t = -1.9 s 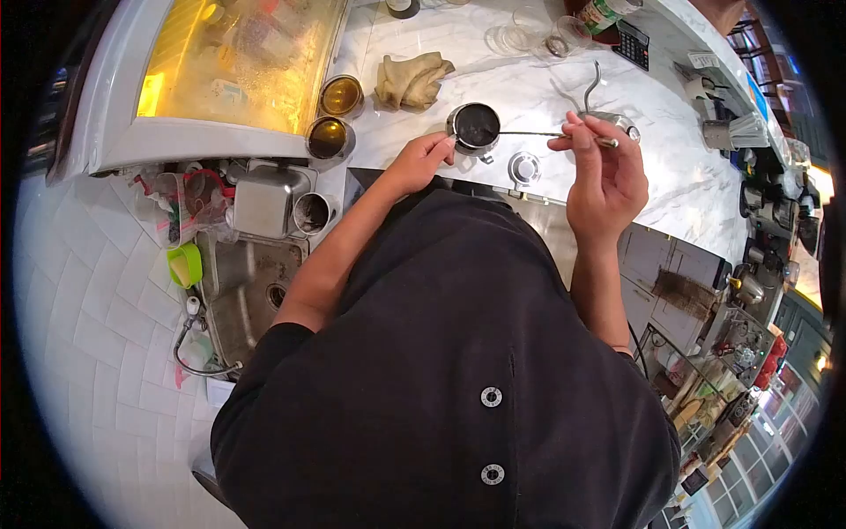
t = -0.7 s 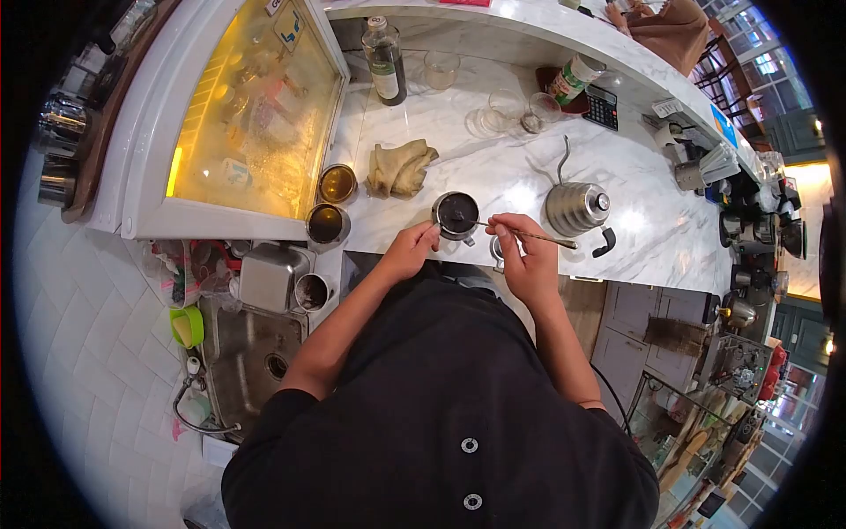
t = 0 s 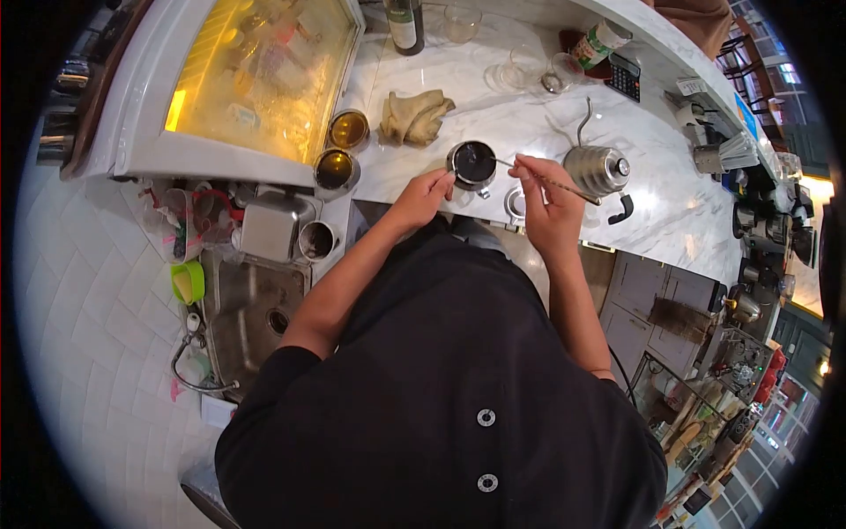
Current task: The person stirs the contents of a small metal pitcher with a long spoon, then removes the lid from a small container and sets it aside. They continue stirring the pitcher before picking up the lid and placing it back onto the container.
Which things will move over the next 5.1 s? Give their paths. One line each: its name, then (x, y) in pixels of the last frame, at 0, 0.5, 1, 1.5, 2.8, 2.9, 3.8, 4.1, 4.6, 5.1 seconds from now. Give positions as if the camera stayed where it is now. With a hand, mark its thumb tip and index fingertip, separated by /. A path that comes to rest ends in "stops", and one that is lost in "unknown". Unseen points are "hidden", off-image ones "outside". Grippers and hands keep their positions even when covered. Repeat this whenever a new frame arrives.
long metal bar spoon: (533, 173) (534, 184) (546, 159) (539, 160) (564, 133) (565, 138) (565, 131) (557, 146) (545, 133) (565, 136)
left hand: (448, 178)/(446, 196) (449, 182)/(448, 201) (449, 177)/(449, 195) (450, 176)/(453, 193) (460, 166)/(461, 184) stops
right hand: (521, 172)/(521, 160) (520, 182)/(517, 169) (548, 158)/(543, 146) (529, 158)/(523, 148) (570, 129)/(565, 117) (572, 136)/(567, 123) (572, 130)/(569, 113) (559, 145)/(558, 125) (548, 133)/(542, 124) (573, 131)/(570, 121)

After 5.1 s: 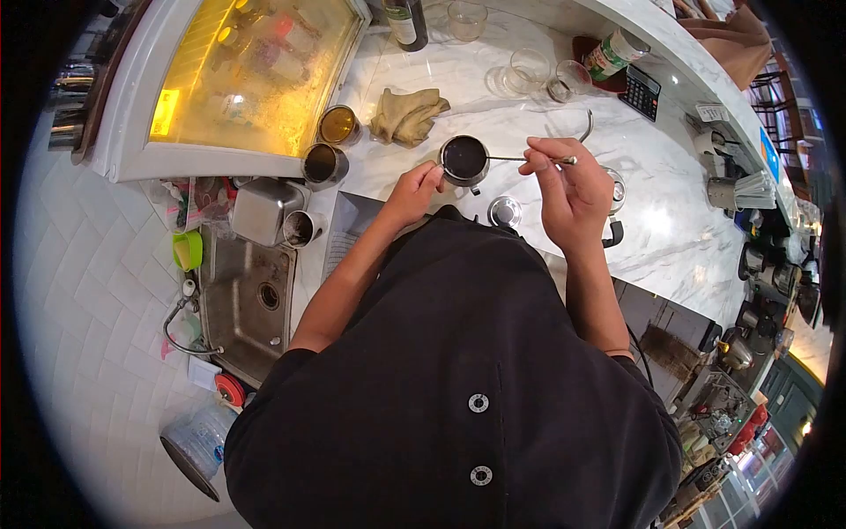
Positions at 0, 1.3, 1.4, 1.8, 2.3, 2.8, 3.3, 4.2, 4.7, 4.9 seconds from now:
long metal bar spoon: (522, 160) (514, 167) (512, 171) (511, 150) (522, 164) (493, 163) (523, 149) (517, 144) (519, 173) (503, 169)
right hand: (533, 156)/(531, 143) (523, 167)/(527, 161) (517, 171)/(523, 166) (521, 148)/(521, 141) (526, 163)/(536, 161) (491, 162)/(494, 161) (534, 145)/(539, 144) (532, 140)/(532, 135) (520, 163)/(530, 158) (502, 163)/(500, 156)

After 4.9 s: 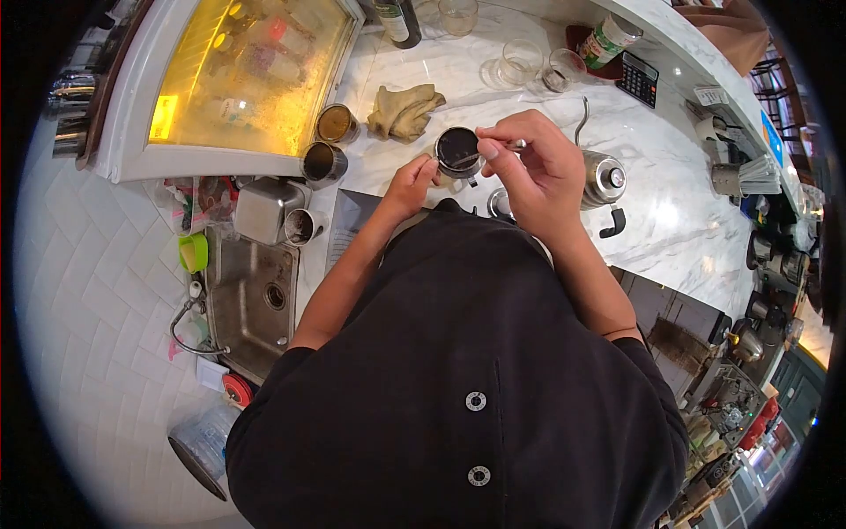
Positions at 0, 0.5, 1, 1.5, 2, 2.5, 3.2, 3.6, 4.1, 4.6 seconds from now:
long metal bar spoon: (488, 152) (498, 130) (492, 156) (481, 144) (504, 141) (468, 131) (470, 152) (466, 123) (483, 145) (464, 126)
right hand: (487, 146)/(484, 139) (510, 129)/(514, 123) (490, 149)/(503, 144) (480, 141)/(487, 139) (519, 134)/(531, 135) (472, 123)/(483, 123) (483, 145)/(494, 142) (482, 117)/(485, 108) (497, 145)/(506, 137) (483, 116)/(482, 110)

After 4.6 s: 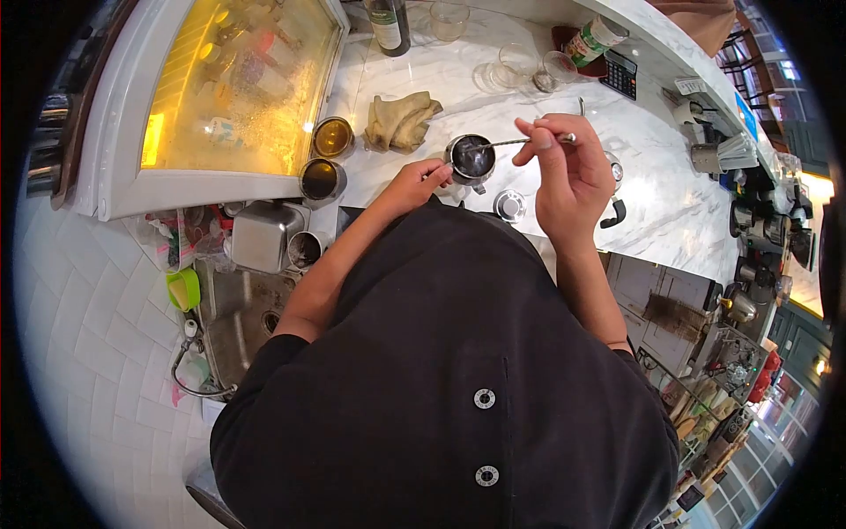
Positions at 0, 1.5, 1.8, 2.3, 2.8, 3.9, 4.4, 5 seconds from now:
long metal bar spoon: (520, 140) (530, 157) (524, 139) (537, 155) (521, 140) (542, 147) (529, 153) (527, 133)
right hand: (539, 132)/(536, 125) (548, 147)/(565, 143) (539, 131)/(550, 126) (558, 147)/(573, 145) (538, 129)/(546, 119) (571, 135)/(589, 139) (544, 139)/(562, 129) (560, 124)/(568, 119)

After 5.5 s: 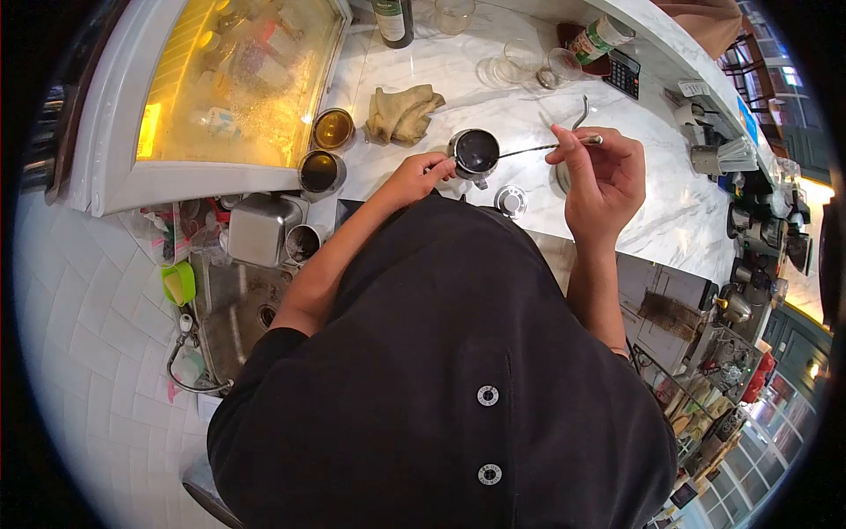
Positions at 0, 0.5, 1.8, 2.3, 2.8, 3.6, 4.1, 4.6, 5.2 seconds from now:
long metal bar spoon: (542, 147) (531, 135) (540, 134) (535, 126) (534, 137) (543, 125) (541, 143) (538, 123) (544, 148)
right hand: (566, 138)/(585, 136) (562, 126)/(574, 114) (572, 127)/(576, 109) (527, 134)/(524, 111) (525, 138)/(525, 129) (562, 117)/(562, 115) (556, 132)/(563, 129) (564, 111)/(570, 114) (570, 135)/(580, 136)

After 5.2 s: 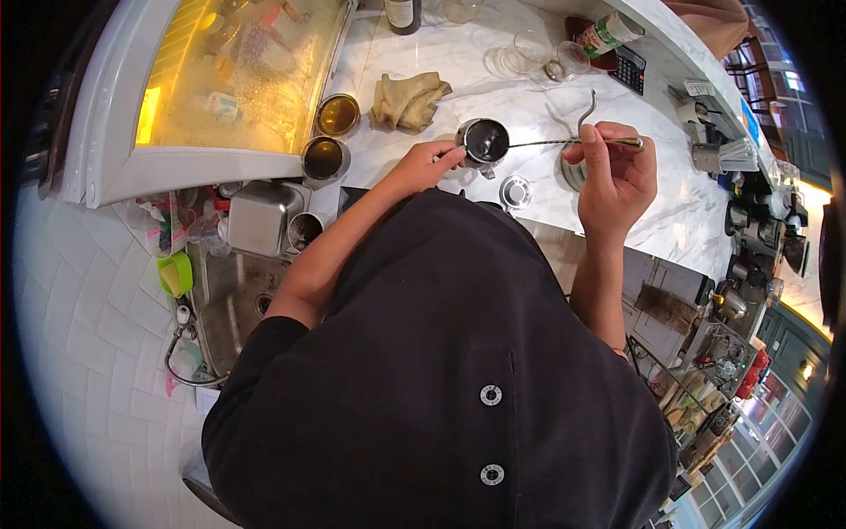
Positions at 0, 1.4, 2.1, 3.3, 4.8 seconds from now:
long metal bar spoon: (564, 142) (575, 163) (594, 145) (582, 141) (578, 152)
left hand: (464, 153)/(461, 164) (477, 166)/(472, 177) (478, 165)/(478, 176) stops
right hand: (591, 131)/(600, 132) (596, 151)/(607, 151) (616, 140)/(617, 135) (597, 130)/(606, 125) (580, 142)/(581, 123)

